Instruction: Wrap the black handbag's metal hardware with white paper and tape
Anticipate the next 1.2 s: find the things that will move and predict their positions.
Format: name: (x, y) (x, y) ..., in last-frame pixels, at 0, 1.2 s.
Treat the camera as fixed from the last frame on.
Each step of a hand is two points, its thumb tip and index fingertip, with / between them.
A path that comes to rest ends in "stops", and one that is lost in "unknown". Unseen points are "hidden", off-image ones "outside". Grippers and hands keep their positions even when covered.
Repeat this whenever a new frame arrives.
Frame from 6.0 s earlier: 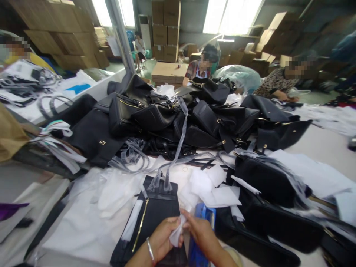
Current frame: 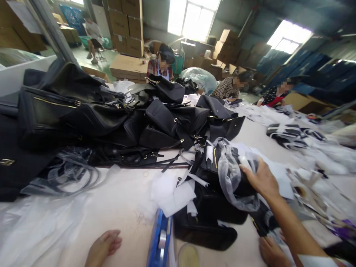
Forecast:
black handbag with gold zipper and wrapped handles: (228, 169) (214, 167)
small stack of white paper sheets: (171, 194) (163, 189)
left hand: (120, 232)/(120, 233) (152, 190)/(150, 179)
right hand: (243, 165)/(258, 156) (172, 186)/(170, 185)

